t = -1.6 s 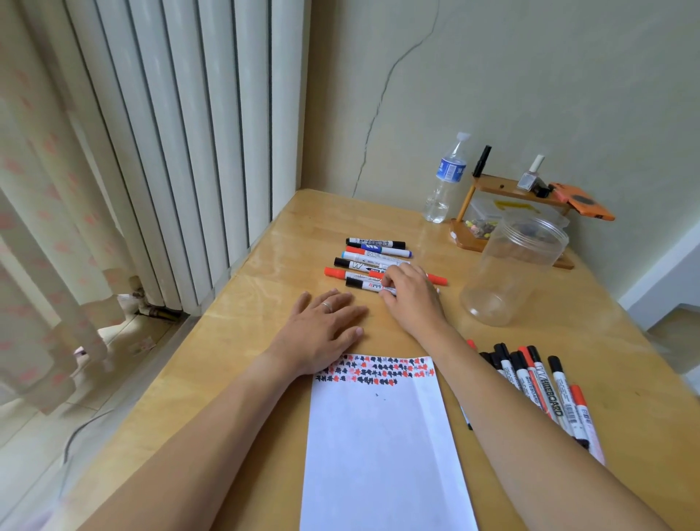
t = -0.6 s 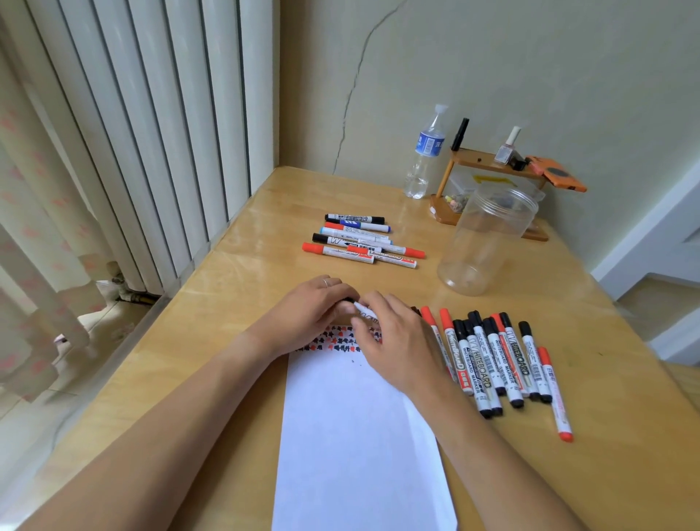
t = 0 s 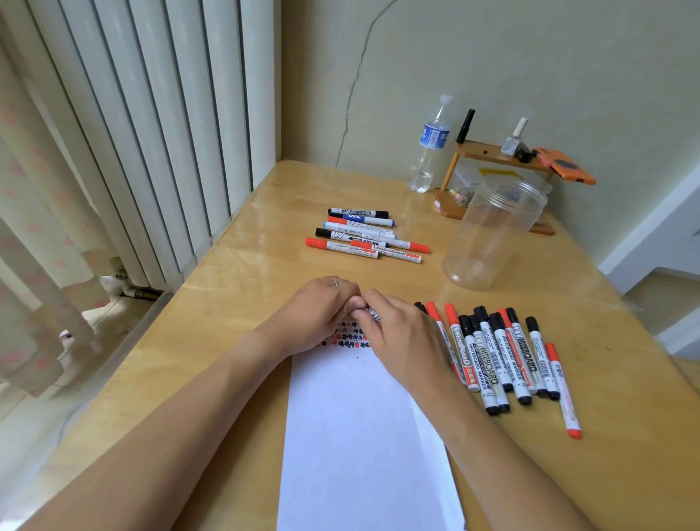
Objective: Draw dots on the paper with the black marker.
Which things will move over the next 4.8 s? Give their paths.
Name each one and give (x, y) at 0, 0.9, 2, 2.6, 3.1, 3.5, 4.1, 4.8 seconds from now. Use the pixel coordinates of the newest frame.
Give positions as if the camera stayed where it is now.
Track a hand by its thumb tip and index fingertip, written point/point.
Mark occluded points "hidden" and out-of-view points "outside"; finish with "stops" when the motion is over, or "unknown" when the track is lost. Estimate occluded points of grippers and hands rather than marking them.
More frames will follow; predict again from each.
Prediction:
black whiteboard marker: (374, 315) (422, 277) (429, 330) (425, 330) (426, 329) (428, 328) (432, 328) (409, 328)
black marker cap: (344, 294) (332, 291) (328, 286) (328, 286) (329, 287) (330, 286) (338, 293) (361, 301)
left hand: (362, 296)/(346, 309) (359, 325)/(365, 288) (354, 323)/(361, 290) (355, 323)/(361, 290) (354, 322)/(361, 289) (354, 322)/(361, 289) (331, 291)/(354, 280) (358, 304)/(380, 277)
right hand: (357, 311)/(368, 312) (400, 302)/(393, 285) (391, 328)/(405, 337) (392, 333)/(404, 339) (392, 332)/(405, 340) (393, 331)/(405, 339) (393, 328)/(405, 336) (384, 316)/(382, 311)

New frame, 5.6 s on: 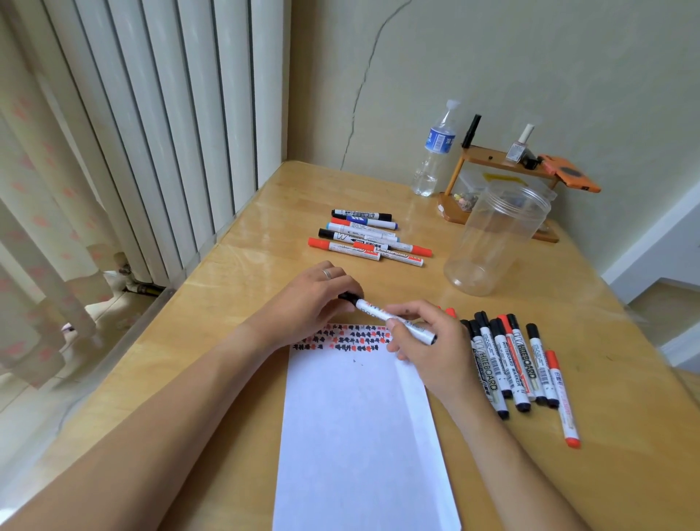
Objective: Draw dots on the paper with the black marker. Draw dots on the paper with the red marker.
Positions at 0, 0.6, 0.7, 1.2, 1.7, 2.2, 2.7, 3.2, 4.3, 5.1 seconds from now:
black whiteboard marker: (392, 320) (388, 335) (389, 334) (390, 332) (469, 321) (451, 326) hidden hidden (463, 346) (463, 346)
black marker cap: (349, 297) (360, 314) (361, 314) (367, 310) (458, 299) (446, 305) hidden hidden (456, 309) (456, 309)
red whiteboard marker: (345, 250) (345, 250) (345, 250) (345, 250) (345, 250) (345, 250) (345, 250) (341, 248) (370, 320) (375, 318)
red marker cap: (318, 243) (318, 243) (318, 243) (318, 243) (318, 243) (318, 243) (318, 243) (318, 242) (359, 314) (344, 302)
left hand: (355, 302)/(360, 294) (358, 317)/(370, 312) (359, 316)/(371, 312) (364, 314)/(374, 304) (336, 288)/(343, 263) (336, 288)/(340, 270) (334, 286)/(340, 269) (333, 284)/(340, 268) (362, 299)/(348, 315) (367, 296)/(359, 308)
right hand: (392, 320)/(388, 312) (376, 337)/(381, 337) (375, 335)/(381, 335) (382, 329)/(386, 332) (468, 321)/(477, 316) (449, 308)/(459, 308) (383, 260)/(375, 257) (352, 250)/(355, 247) (356, 321)/(369, 322) (354, 313)/(369, 318)

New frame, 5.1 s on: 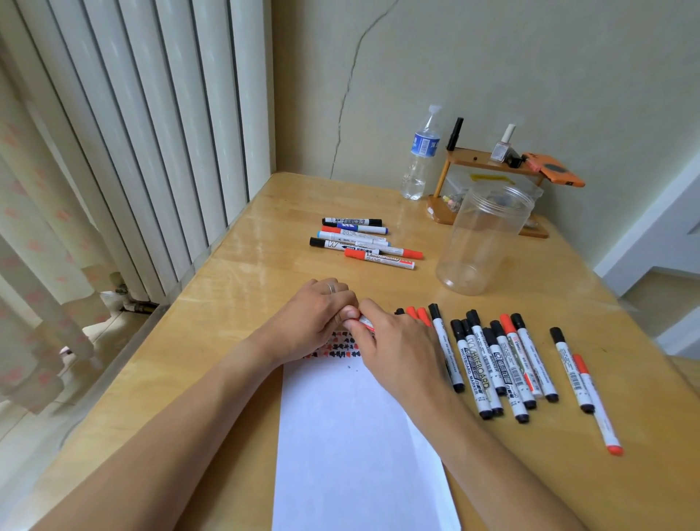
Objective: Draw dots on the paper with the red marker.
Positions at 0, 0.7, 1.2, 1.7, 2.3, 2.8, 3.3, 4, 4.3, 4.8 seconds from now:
red whiteboard marker: (366, 323) (389, 321) (372, 320) (352, 351) (377, 321) (363, 349) (367, 335) (388, 327) (389, 327) (395, 331)
red marker cap: (336, 309) (325, 301) (328, 302) (325, 302) (332, 307) (331, 300) (336, 282) stops
white paper with dots: (358, 426) (358, 426) (358, 426) (346, 411) (343, 412) (343, 412) (343, 412) (330, 419) (312, 418) (312, 420)
left hand: (357, 302)/(351, 314) (334, 307)/(331, 297) (345, 326)/(336, 295) (340, 312)/(335, 288) (338, 324)/(356, 292) (312, 297)/(325, 297) (342, 313)/(345, 282) (340, 328)/(345, 296) (340, 317)/(343, 295) (341, 325)/(343, 297)
right hand: (346, 319)/(361, 323) (382, 300)/(383, 278) (355, 319)/(363, 308) (335, 383)/(348, 326) (363, 329)/(382, 309) (340, 357)/(352, 330) (341, 334)/(354, 315) (367, 313)/(364, 313) (369, 314)/(365, 312) (365, 330)/(373, 341)

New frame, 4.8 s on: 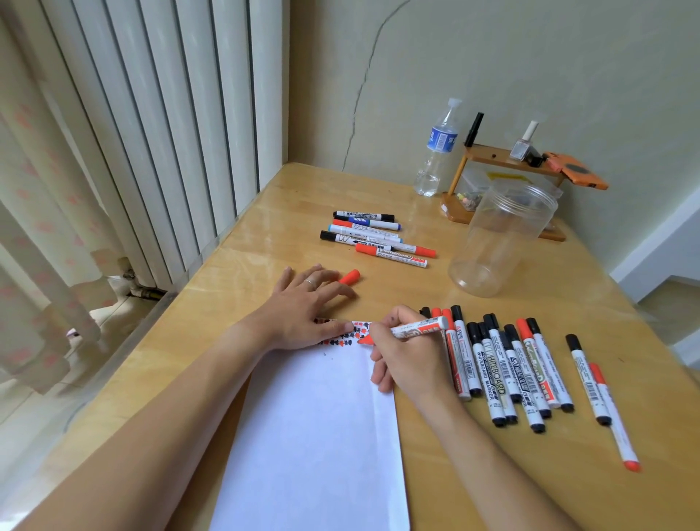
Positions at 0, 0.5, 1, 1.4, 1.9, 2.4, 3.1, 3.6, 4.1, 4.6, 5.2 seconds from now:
red whiteboard marker: (407, 331) (402, 331) (398, 331) (400, 331) (403, 330) (402, 331) (408, 328) (410, 326) (400, 321) (396, 312) (392, 323)
red marker cap: (349, 278) (349, 278) (349, 278) (349, 278) (349, 278) (349, 278) (350, 279) (345, 292) (354, 297) (362, 298) (361, 314)
left hand: (351, 322)/(353, 293) (350, 322)/(358, 285) (350, 323)/(357, 285) (351, 322)/(357, 285) (351, 322)/(358, 285) (351, 322)/(357, 286) (350, 294)/(347, 277) (343, 291)/(348, 279) (351, 298)/(364, 296) (356, 298)/(363, 298) (359, 312)/(360, 310)
right hand: (376, 328)/(384, 340) (369, 331)/(377, 340) (368, 332)/(374, 340) (370, 330)/(375, 339) (372, 328)/(378, 337) (371, 331)/(377, 341) (378, 322)/(382, 334) (377, 313)/(386, 317) (374, 313)/(379, 310) (401, 302)/(376, 292) (383, 328)/(383, 319)

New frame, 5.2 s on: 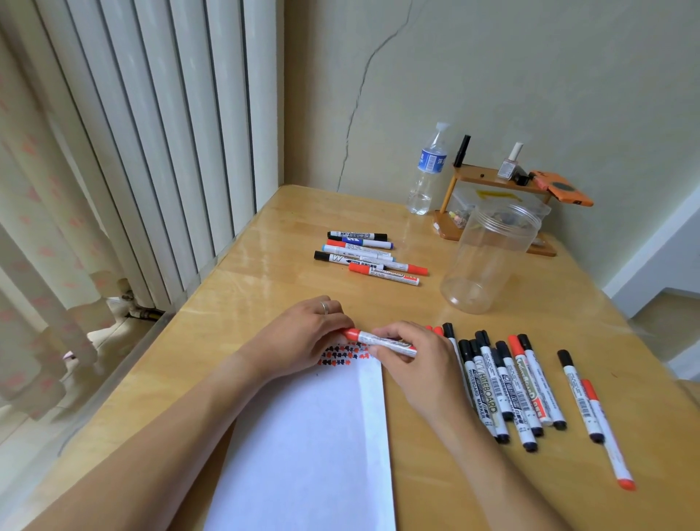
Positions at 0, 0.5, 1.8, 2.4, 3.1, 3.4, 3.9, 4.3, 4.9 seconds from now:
red whiteboard marker: (382, 343) (382, 348) (453, 352) hidden hidden hidden (455, 366) stops
red marker cap: (351, 334) (353, 337) (449, 331) hidden hidden hidden (447, 330) stops
red whiteboard marker: (384, 275) (384, 275) (384, 275) (384, 275) (376, 277) (365, 279) (356, 330) (351, 328) (378, 324)
red marker cap: (359, 268) (359, 268) (359, 268) (359, 268) (356, 272) (343, 273) (343, 324) (338, 314) (331, 301)
left hand: (350, 332)/(352, 330) (347, 336)/(354, 331) (338, 327)/(337, 292) (338, 320)/(337, 293) (324, 307)/(331, 296) (321, 300)/(323, 274) (345, 315)/(335, 330) (345, 313)/(331, 329) (337, 299)/(335, 299)
right hand: (374, 348)/(374, 339) (372, 339)/(373, 351) (448, 340)/(464, 340) (435, 313)/(457, 308) (381, 276)/(385, 264) (373, 286)/(376, 278) (345, 333)/(359, 330) (340, 328)/(354, 327) (362, 317)/(375, 327)

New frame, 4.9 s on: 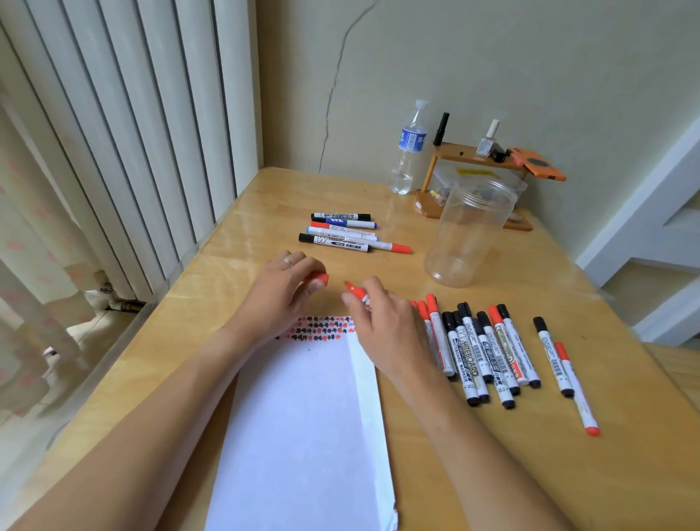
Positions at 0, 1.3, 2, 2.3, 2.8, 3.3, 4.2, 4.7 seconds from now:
red whiteboard marker: (365, 299) (384, 311) (383, 313) (381, 314) (383, 312) (384, 312) (384, 306) (367, 301)
red marker cap: (318, 279) (315, 299) (316, 300) (316, 300) (316, 299) (316, 300) (323, 288) (332, 294)
left hand: (325, 277)/(323, 278) (331, 313)/(331, 282) (329, 311)/(332, 281) (330, 311)/(332, 280) (330, 310)/(331, 281) (329, 311)/(331, 282) (324, 290)/(331, 286) (333, 296)/(342, 290)
right hand: (349, 293)/(363, 302) (349, 312)/(364, 323) (349, 317)/(363, 325) (348, 317)/(362, 325) (351, 318)/(365, 324) (351, 315)/(364, 324) (356, 293)/(349, 291) (362, 279)/(361, 290)

